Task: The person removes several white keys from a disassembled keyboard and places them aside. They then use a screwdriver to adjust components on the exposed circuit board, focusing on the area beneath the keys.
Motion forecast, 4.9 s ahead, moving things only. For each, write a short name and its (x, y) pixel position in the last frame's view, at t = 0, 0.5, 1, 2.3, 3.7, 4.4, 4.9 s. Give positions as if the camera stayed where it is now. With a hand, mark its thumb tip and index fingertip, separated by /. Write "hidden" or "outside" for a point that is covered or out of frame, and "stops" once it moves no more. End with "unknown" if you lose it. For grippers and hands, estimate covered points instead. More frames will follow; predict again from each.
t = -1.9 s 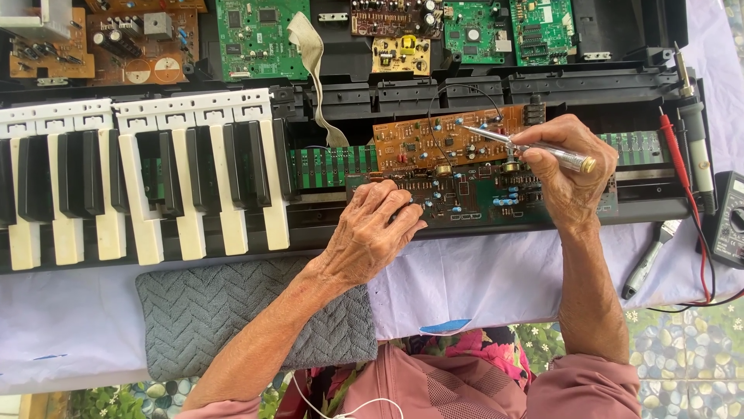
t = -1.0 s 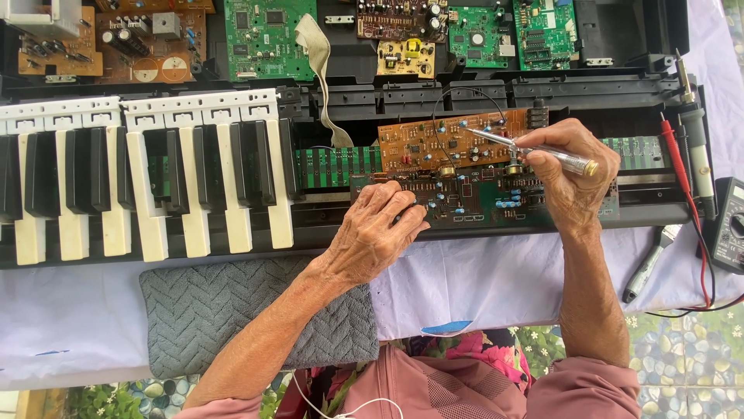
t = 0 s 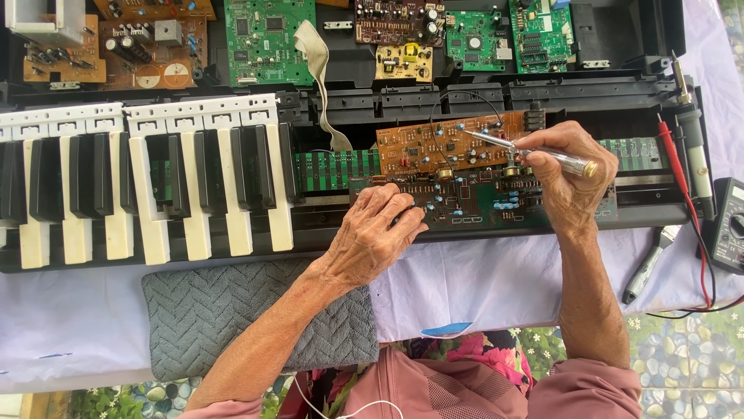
clear-handled tester screwdriver: (531, 151) (530, 153) (529, 153) (528, 158) (518, 159) (513, 163) (510, 164)
right hand: (529, 151)/(522, 143) (527, 152)/(520, 145) (526, 154)/(519, 147) (531, 156)/(519, 150) (518, 157)/(509, 150) (512, 154)/(505, 153) (507, 157)/(504, 154)

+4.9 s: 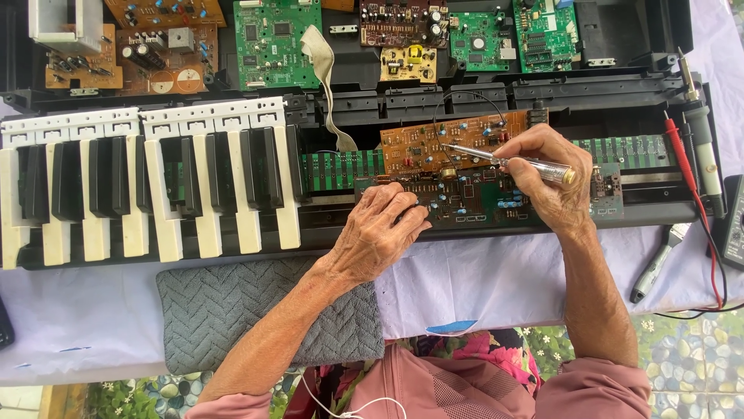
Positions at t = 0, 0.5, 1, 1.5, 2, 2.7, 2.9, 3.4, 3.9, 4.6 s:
clear-handled tester screwdriver: (511, 162) (514, 152) (517, 147) (510, 154) (509, 158) (491, 164) (477, 173) (479, 178) (469, 166) (496, 167)
left hand: (426, 216)/(417, 216) (426, 217)/(418, 216) (426, 217)/(417, 215) (427, 217)/(418, 213) (428, 220)/(420, 209) (425, 213)/(416, 212) (425, 213)/(417, 212) (425, 212)/(417, 212) (424, 213)/(417, 211) (382, 177)/(380, 168)
right hand: (508, 155)/(506, 153) (510, 149)/(518, 143) (516, 146)/(530, 138) (516, 151)/(521, 146) (515, 158)/(516, 154) (496, 182)/(498, 166) (477, 195)/(480, 177) (482, 195)/(480, 179) (474, 185)/(472, 167) (519, 168)/(512, 161)

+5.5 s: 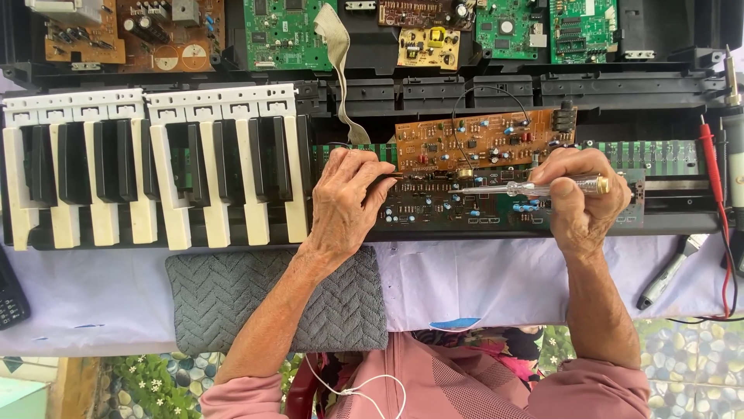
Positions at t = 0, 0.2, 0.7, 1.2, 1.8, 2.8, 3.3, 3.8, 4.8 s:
clear-handled tester screwdriver: (528, 189) (532, 193) (508, 195) (510, 195) (507, 198) (539, 191) (536, 190) (536, 190) (542, 184)
left hand: (394, 176)/(390, 167) (393, 174)/(390, 166) (394, 175)/(389, 168) (393, 173)/(388, 167) (397, 177)/(391, 167) (430, 208)/(425, 199) (425, 201)/(423, 201) (419, 205)/(418, 206) (428, 203)/(418, 200)
right hand: (562, 180)/(543, 179) (564, 184)/(544, 186) (537, 192)/(524, 188) (543, 193)/(526, 188) (539, 194)/(524, 189) (573, 185)/(553, 181) (572, 184)/(551, 179) (574, 184)/(551, 180) (568, 173)/(547, 171)

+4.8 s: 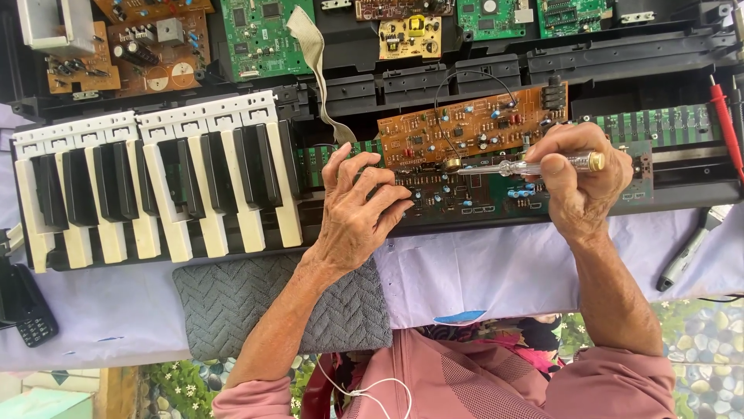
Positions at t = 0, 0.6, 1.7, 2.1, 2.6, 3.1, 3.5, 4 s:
clear-handled tester screwdriver: (529, 168) (531, 174) (525, 178) (526, 177) (524, 179) stops
left hand: (414, 197)/(403, 195) (417, 199)/(408, 198) (425, 209)/(417, 196) (423, 206)/(422, 192) (405, 200)/(402, 182) (383, 223)/(385, 201) (377, 220)/(368, 208) (382, 216)/(377, 204)
right hand: (552, 154)/(535, 153) (571, 161)/(549, 162) (547, 164)/(528, 166) (547, 163)/(529, 165) (543, 166)/(528, 167) (551, 169)/(532, 165) stops

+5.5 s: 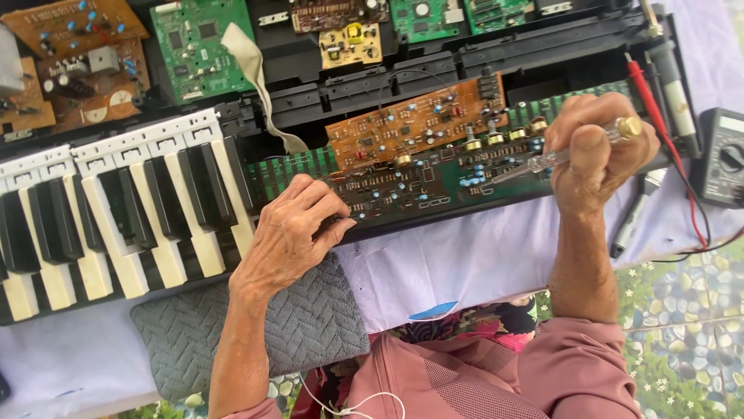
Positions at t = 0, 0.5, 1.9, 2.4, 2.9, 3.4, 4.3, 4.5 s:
clear-handled tester screwdriver: (559, 156) (544, 149) (530, 144) (559, 128) (544, 130) (535, 126) (549, 122) (548, 123)
right hand: (589, 129)/(562, 145) (570, 119)/(538, 139) (537, 111)/(525, 129) (595, 86)/(565, 109) (572, 82)/(549, 112) (553, 83)/(538, 114) (574, 74)/(556, 105) (572, 80)/(556, 104)

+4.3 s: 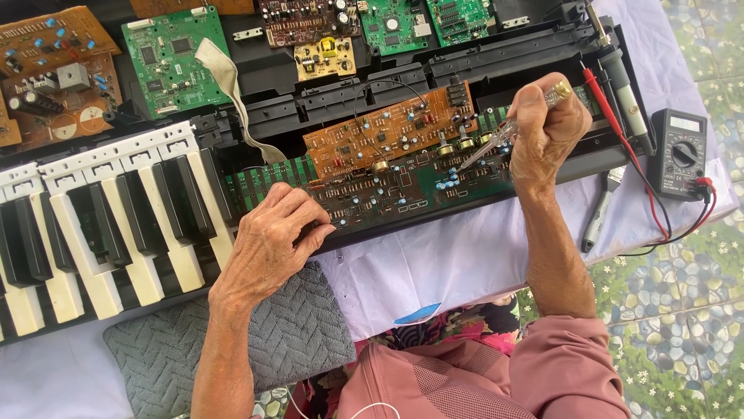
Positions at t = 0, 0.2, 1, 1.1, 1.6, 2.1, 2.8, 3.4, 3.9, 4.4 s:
clear-handled tester screwdriver: (513, 129) (512, 130) (540, 114) (535, 112) (536, 110) (536, 114) (524, 118) (552, 123) (549, 119) (544, 117)
right hand: (532, 84)/(518, 113) (530, 90)/(519, 113) (586, 88)/(550, 102) (579, 89)/(549, 101) (565, 87)/(549, 99) (568, 86)/(549, 102) (544, 89)/(531, 108) (593, 92)/(559, 112) (592, 87)/(557, 107) (586, 87)/(554, 106)

